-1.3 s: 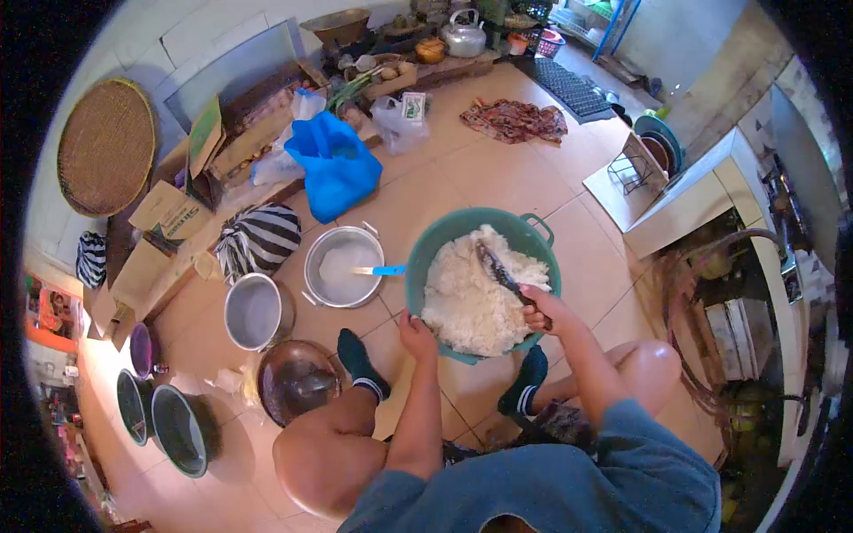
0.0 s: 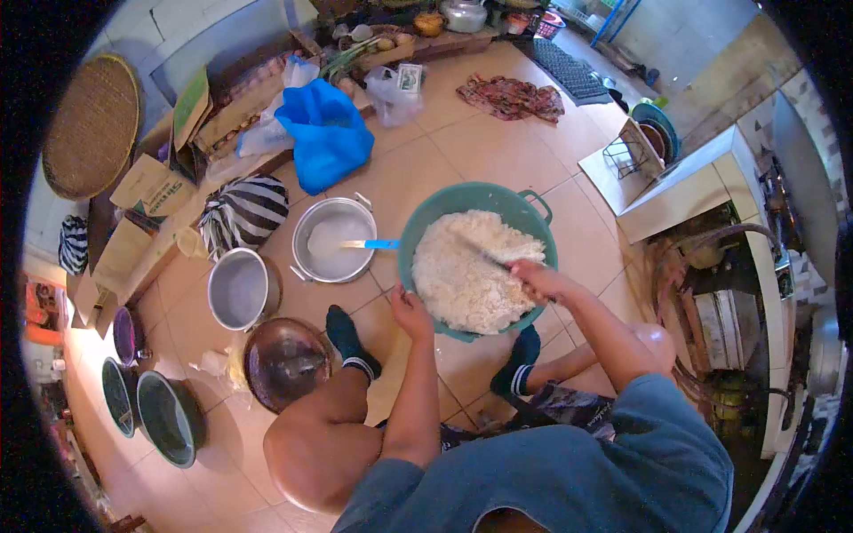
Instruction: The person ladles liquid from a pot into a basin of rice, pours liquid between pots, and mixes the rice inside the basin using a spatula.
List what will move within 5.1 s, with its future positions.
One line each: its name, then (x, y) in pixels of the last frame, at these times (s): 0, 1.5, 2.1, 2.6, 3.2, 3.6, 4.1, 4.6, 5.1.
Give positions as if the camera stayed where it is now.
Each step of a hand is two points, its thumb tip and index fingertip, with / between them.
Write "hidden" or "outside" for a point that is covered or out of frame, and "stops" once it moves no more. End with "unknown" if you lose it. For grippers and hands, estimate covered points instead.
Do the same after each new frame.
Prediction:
dark rice spatula: (496, 261) (478, 321) (522, 254) (469, 293) (489, 241) (505, 303) (475, 244) (534, 266) (495, 311)
right hand: (513, 268)/(507, 266) (482, 316)/(485, 322) (549, 281)/(541, 272) (489, 315)/(484, 300) (507, 258)/(500, 257) (531, 312)/(522, 308) (492, 262)/(489, 256) (550, 284)/(542, 280) (522, 326)/(515, 312)

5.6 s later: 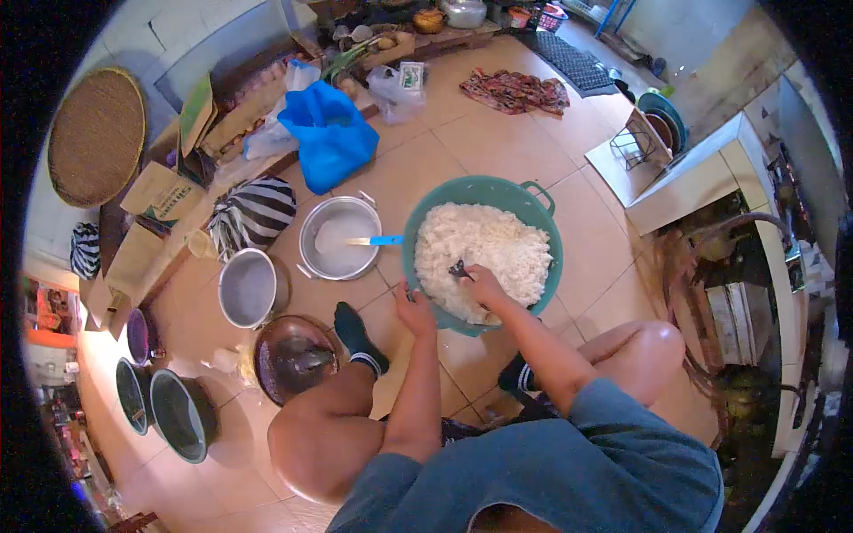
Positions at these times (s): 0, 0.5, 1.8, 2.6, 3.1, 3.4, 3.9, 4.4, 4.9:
dark rice spatula: (460, 270) (509, 252) (472, 302) (482, 308) (558, 273) (527, 292) (518, 304) (516, 264) (466, 245)
right hand: (464, 278)/(466, 267) (528, 269)/(524, 282) (498, 310)/(495, 301) (512, 325)/(504, 310) (594, 272)/(582, 268) (539, 299)/(524, 280) (529, 302)/(533, 303) (545, 272)/(540, 265) (485, 261)/(484, 250)

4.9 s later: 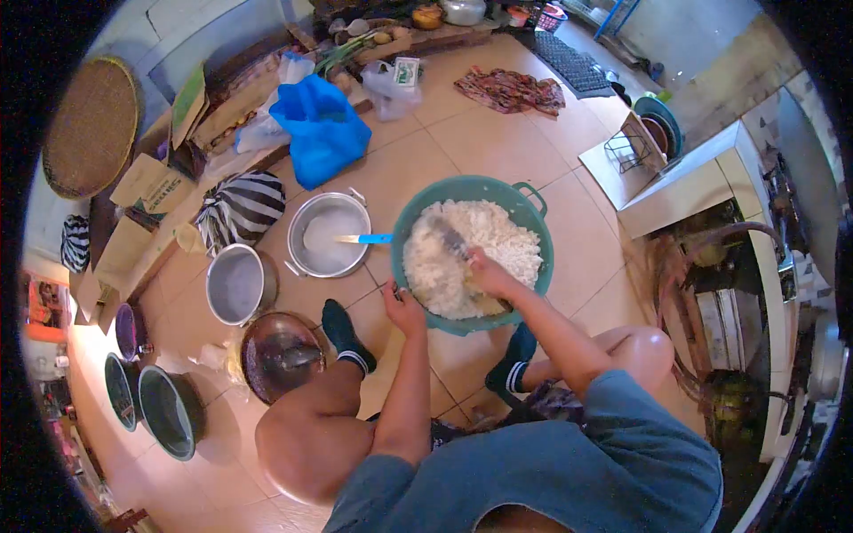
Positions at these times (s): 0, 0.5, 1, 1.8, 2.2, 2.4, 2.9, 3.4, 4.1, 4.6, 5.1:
dark rice spatula: (456, 245) (507, 256) (488, 319) (484, 255) (473, 233) (470, 292) (470, 221) (516, 265) (508, 301) (540, 291) (564, 248)
green basin of rice: (472, 253) (472, 253) (472, 253) (472, 253) (472, 253) (472, 253) (472, 253) (472, 253) (474, 254) (489, 260) (482, 255)
left hand: (404, 291)/(393, 277) (404, 289)/(392, 277) (401, 289)/(392, 281) (402, 291)/(394, 277) (402, 290)/(395, 278) (402, 289)/(393, 277) (402, 290)/(394, 278) (402, 289)/(395, 278) (405, 297)/(398, 292) (453, 320)/(443, 320) (421, 262)/(411, 254)
right hand: (475, 263)/(474, 251) (521, 263)/(513, 260) (509, 321)/(500, 311) (498, 269)/(491, 275) (483, 255)/(486, 244) (487, 310)/(486, 296) (483, 239)/(481, 236) (529, 280)/(526, 279) (524, 317)/(513, 316) (558, 321)/(558, 295) (582, 259)/(578, 250)

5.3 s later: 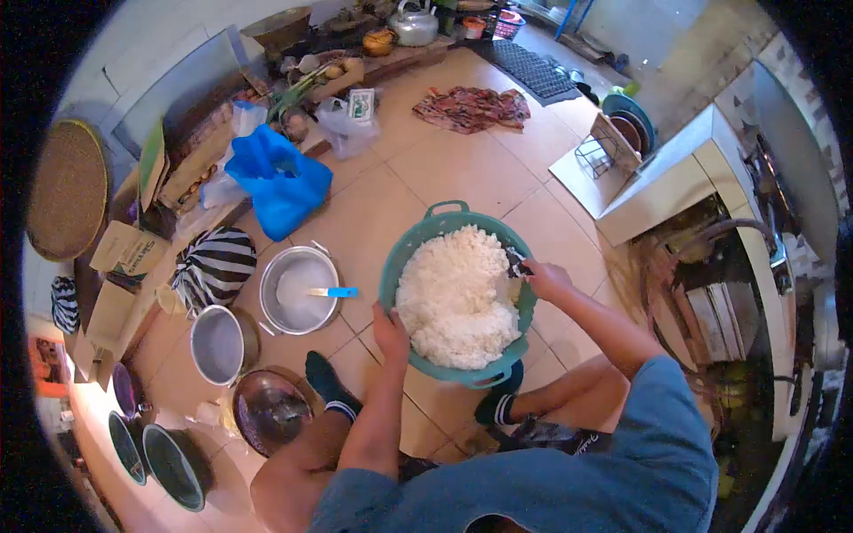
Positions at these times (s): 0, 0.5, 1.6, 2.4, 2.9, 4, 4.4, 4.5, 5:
dark rice spatula: (517, 265) (487, 256) (469, 359) (487, 350) (426, 338) (470, 344) (448, 332) (450, 354) (507, 284)
left hand: (393, 310)/(384, 302) (391, 314)/(376, 306) (380, 330)/(379, 321) (383, 334)/(376, 326) (381, 335)/(378, 326) (381, 336)/(375, 329) (383, 335)/(377, 328) (384, 335)/(375, 328) (392, 338)/(375, 327)
right hand: (532, 275)/(527, 264) (509, 284)/(501, 268) (500, 376)/(487, 360) (521, 365)/(512, 352) (439, 342)/(432, 332) (493, 355)/(486, 343) (468, 347)/(463, 332) (477, 362)/(473, 350) (523, 286)/(522, 287)

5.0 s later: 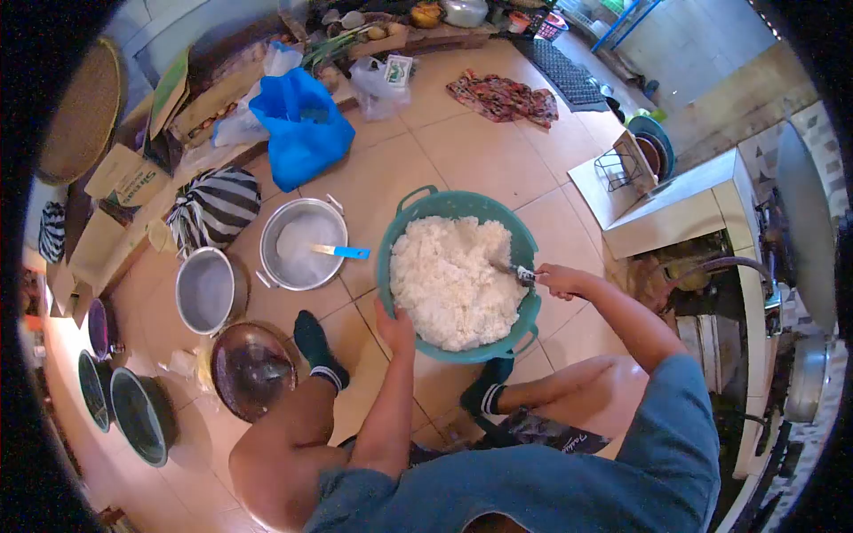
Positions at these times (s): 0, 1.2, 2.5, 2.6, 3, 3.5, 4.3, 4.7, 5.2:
dark rice spatula: (521, 273) (492, 255) (471, 335) (483, 334) (469, 288) (531, 296) (502, 260) (478, 269) (447, 263)
right hand: (538, 278)/(535, 279) (527, 278)/(516, 260) (497, 356)/(490, 339) (512, 347)/(504, 330) (486, 310)/(486, 297) (547, 303)/(542, 306) (518, 271)/(513, 255) (516, 296)/(507, 277) (474, 294)/(463, 272)

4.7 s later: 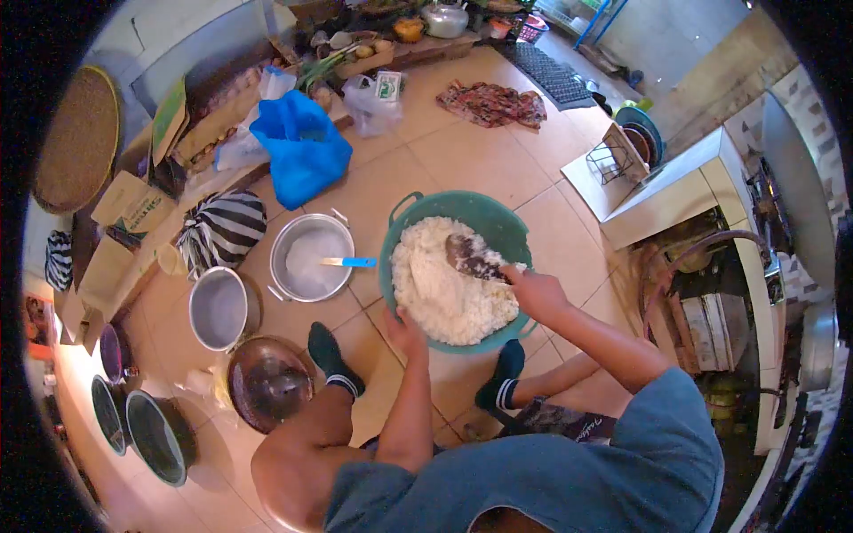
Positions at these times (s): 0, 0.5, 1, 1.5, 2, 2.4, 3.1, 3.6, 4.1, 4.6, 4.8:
dark rice spatula: (480, 265) (451, 264) (485, 323) (466, 261) (458, 248) (510, 281) (489, 233) (472, 312) (444, 278) (471, 255) (502, 259)
right hand: (519, 287)/(508, 270) (479, 292)/(467, 271) (512, 334)/(503, 322) (477, 266)/(476, 260) (466, 251)/(465, 260) (519, 287)/(520, 305) (494, 234)/(497, 240) (500, 331)/(493, 316) (457, 288)/(456, 279) (482, 265)/(477, 274) (519, 267)/(514, 274)

